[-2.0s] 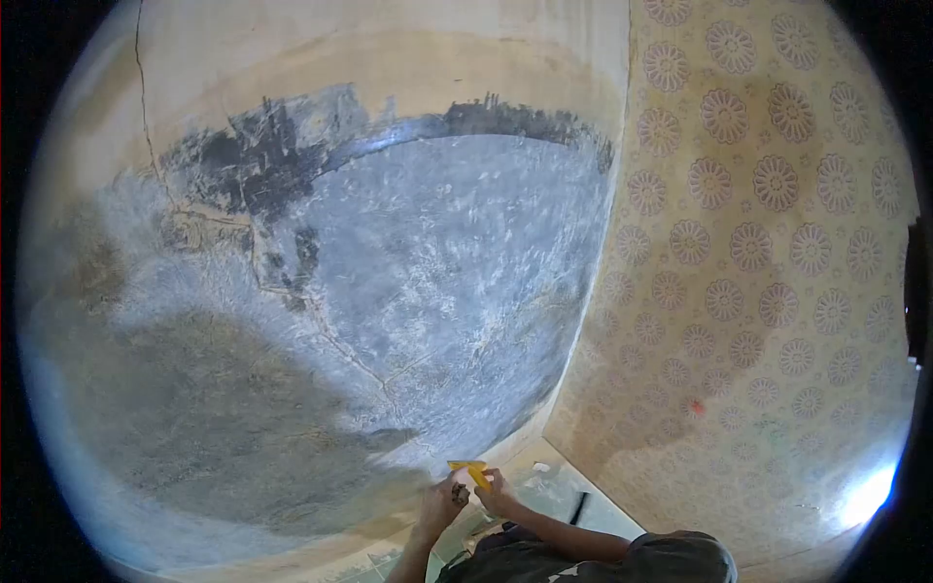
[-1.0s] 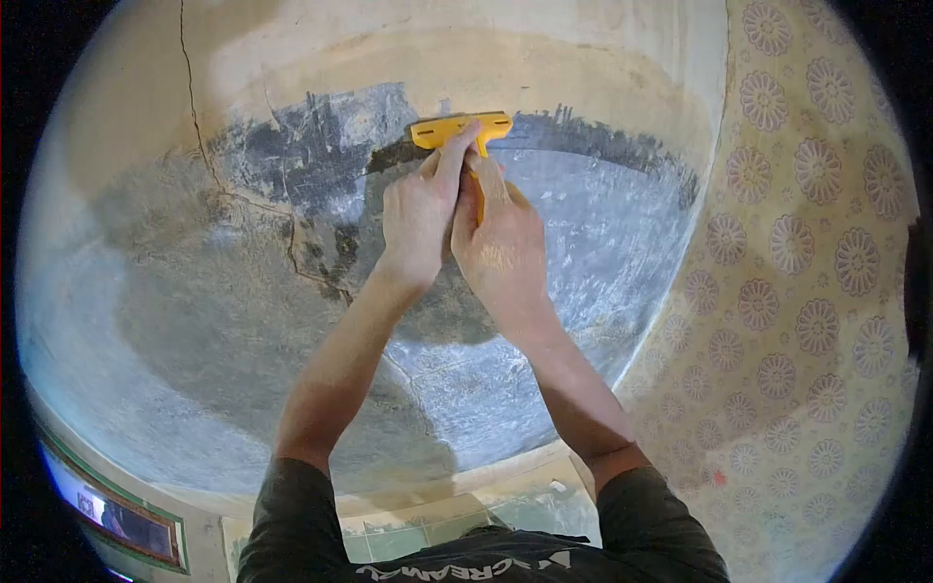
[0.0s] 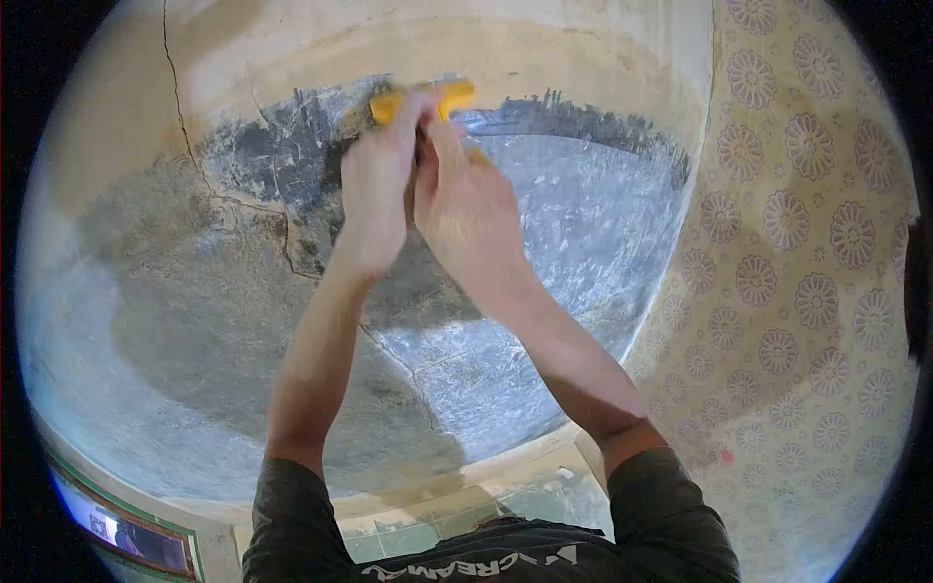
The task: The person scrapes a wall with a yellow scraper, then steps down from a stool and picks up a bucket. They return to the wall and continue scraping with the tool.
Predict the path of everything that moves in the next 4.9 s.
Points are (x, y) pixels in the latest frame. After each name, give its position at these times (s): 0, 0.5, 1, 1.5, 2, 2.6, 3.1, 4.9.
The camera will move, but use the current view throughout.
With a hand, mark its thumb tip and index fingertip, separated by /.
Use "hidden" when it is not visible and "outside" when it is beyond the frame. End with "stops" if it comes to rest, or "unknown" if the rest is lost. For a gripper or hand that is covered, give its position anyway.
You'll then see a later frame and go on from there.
yellow scraper: (437, 108) (434, 138) (444, 118) (460, 143) (489, 144) (491, 137) (499, 142) (587, 100)
left hand: (440, 142)/(434, 109) (441, 161)/(428, 136) (456, 150)/(448, 130) (467, 175)/(455, 145) (482, 175)/(477, 147) (486, 165)/(482, 140) (490, 163)/(494, 137) (567, 115)/(569, 97)
right hand: (431, 163)/(434, 141) (432, 193)/(432, 163) (445, 166)/(448, 139) (461, 195)/(463, 166) (492, 195)/(491, 170) (495, 188)/(493, 162) (499, 175)/(497, 149) (588, 132)/(586, 114)

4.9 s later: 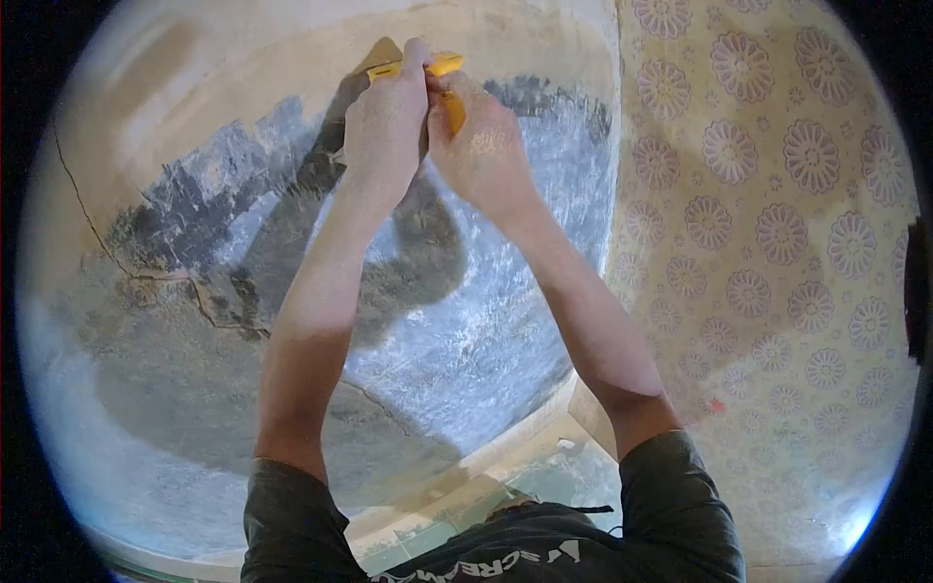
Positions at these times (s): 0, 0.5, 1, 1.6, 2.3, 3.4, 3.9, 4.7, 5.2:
yellow scraper: (437, 77) (572, 447) (538, 435) (434, 413) (305, 165) (286, 163) (289, 162) (277, 156) (315, 151)
dirty crumpled rag: hidden (496, 461) (470, 468) (421, 413) (317, 266) (299, 266) (300, 262) (290, 259) (320, 255)
left hand: (423, 100)/(421, 79) (511, 463)/(509, 455) (472, 460)/(477, 463) (438, 423)/(448, 425) (302, 145)/(326, 153) (280, 136)/(301, 139) (275, 132)/(308, 143) (273, 133)/(289, 131) (305, 121)/(335, 135)
right hand: (441, 113)/(437, 93) (577, 448)/(577, 456) (541, 437)/(538, 446) (449, 440)/(450, 411) (308, 204)/(313, 153) (284, 197)/(290, 147) (287, 198)/(296, 147) (269, 197)/(279, 142) (319, 195)/(320, 138)

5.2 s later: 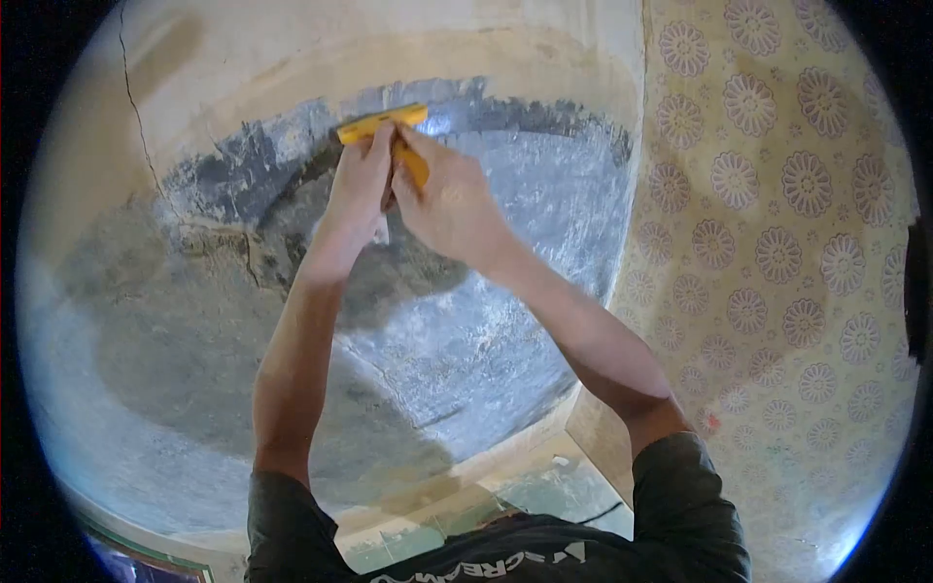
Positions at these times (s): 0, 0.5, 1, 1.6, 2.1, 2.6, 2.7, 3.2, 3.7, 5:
yellow scraper: (395, 136) (493, 365) (549, 453) (487, 474) (513, 476) (549, 483) (556, 486) (545, 483) (548, 560) outside
dirty crumpled rag: (380, 227) (497, 391) (482, 489) (450, 503) (442, 497) (436, 511) (440, 514) (453, 530) (424, 568) outside
left hand: (387, 109)/(407, 126) (495, 363)/(492, 392) (474, 473)/(492, 491) (440, 489)/(455, 498) (431, 482)/(448, 495) (427, 498)/(438, 508) (432, 502)/(442, 512) (454, 520)/(454, 529) (433, 565)/(432, 569) outside
right hand: (402, 169)/(406, 124) (515, 370)/(498, 374) (558, 453)/(543, 456) (497, 471)/(481, 480) (509, 477)/(506, 484) (553, 486)/(546, 496) (555, 493)/(555, 502) (548, 497)/(556, 488) (543, 566)/(544, 572) outside

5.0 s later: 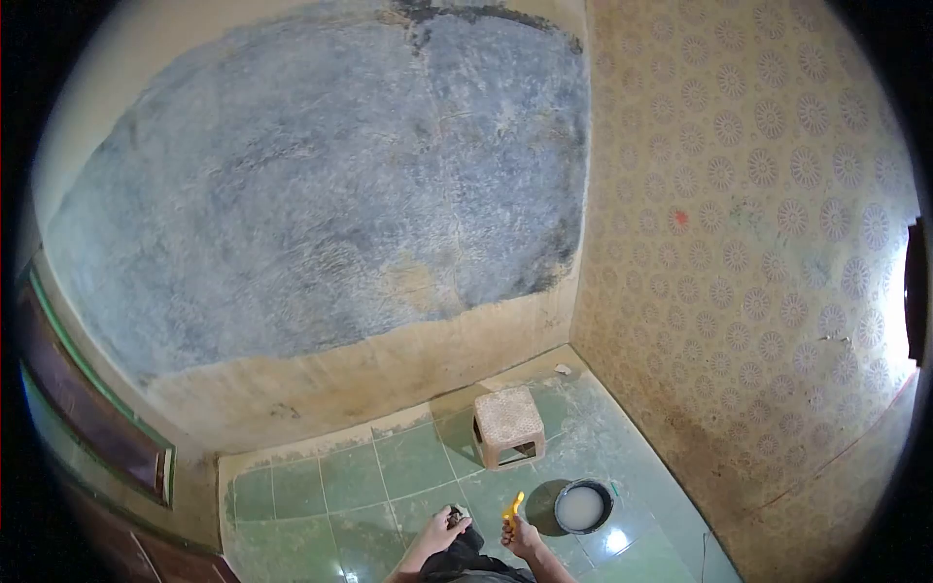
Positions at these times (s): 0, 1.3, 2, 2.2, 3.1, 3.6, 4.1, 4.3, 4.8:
yellow scraper: (513, 510) (452, 521) (475, 496) (483, 466) (555, 403) (546, 387) (536, 350) (532, 359) (561, 355)
dirty crumpled rag: (456, 516) (398, 545) (379, 510) (388, 480) (456, 388) (455, 350) (454, 319) stops
left hand: (468, 518)/(461, 519) (410, 546)/(409, 548) (389, 508)/(391, 510) (399, 478)/(400, 481) (465, 386)/(464, 394) (465, 347)/(464, 353) (462, 319)/(460, 324) stops
right hand: (512, 512)/(504, 522) (463, 528)/(448, 537) (476, 500)/(466, 510) (483, 469)/(474, 475) (557, 405)/(545, 407) (547, 390)/(536, 391) (536, 355)/(527, 357) (533, 359)/(523, 360) (560, 358)/(550, 358)

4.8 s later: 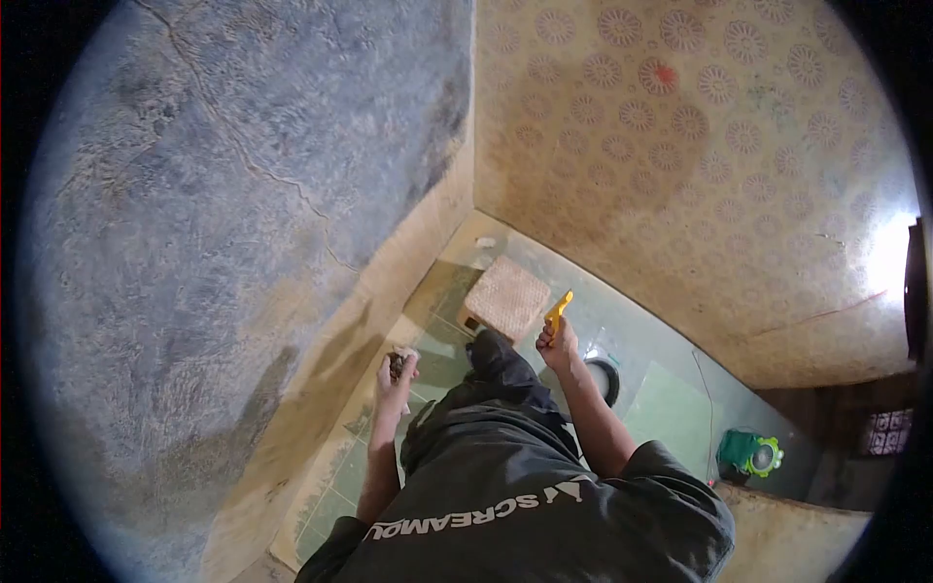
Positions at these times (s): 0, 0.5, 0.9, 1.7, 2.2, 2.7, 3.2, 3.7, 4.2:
yellow scraper: (558, 310) (570, 317) (576, 261) outside hidden hidden hidden hidden hidden
dirty crumpled rag: (398, 364) (391, 358) (401, 301) outside hidden outside outside stops
left hand: (412, 359)/(411, 363) (405, 352)/(402, 356) (412, 298)/(408, 304) outside unknown
right hand: (558, 315)/(547, 322) (571, 320)/(558, 324) (576, 271)/(561, 276) outside unknown

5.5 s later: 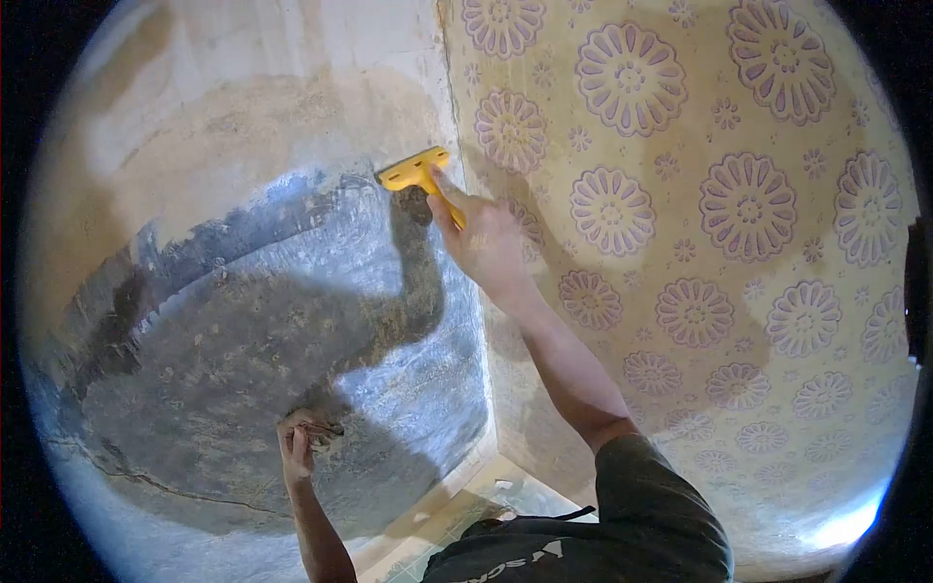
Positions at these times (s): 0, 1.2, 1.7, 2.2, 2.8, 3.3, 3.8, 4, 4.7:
yellow scraper: (421, 178) (401, 205) (411, 140) (380, 177) (372, 304) (261, 325) (231, 276) (223, 252) (209, 246)
left hand: (300, 428)/(313, 424) (304, 438)/(315, 425) (307, 435)/(318, 427) (309, 437)/(319, 426) (316, 434)/(332, 429) (266, 342)/(294, 354) (224, 258)/(260, 281) (222, 252)/(260, 267) (200, 247)/(244, 261)
right hand: (439, 213)/(439, 178) (415, 213)/(418, 179) (418, 183)/(423, 149) (399, 214)/(399, 178) (389, 336)/(382, 298) (288, 377)/(273, 318) (236, 308)/(237, 252) (236, 302)/(242, 241) (225, 296)/(231, 241)

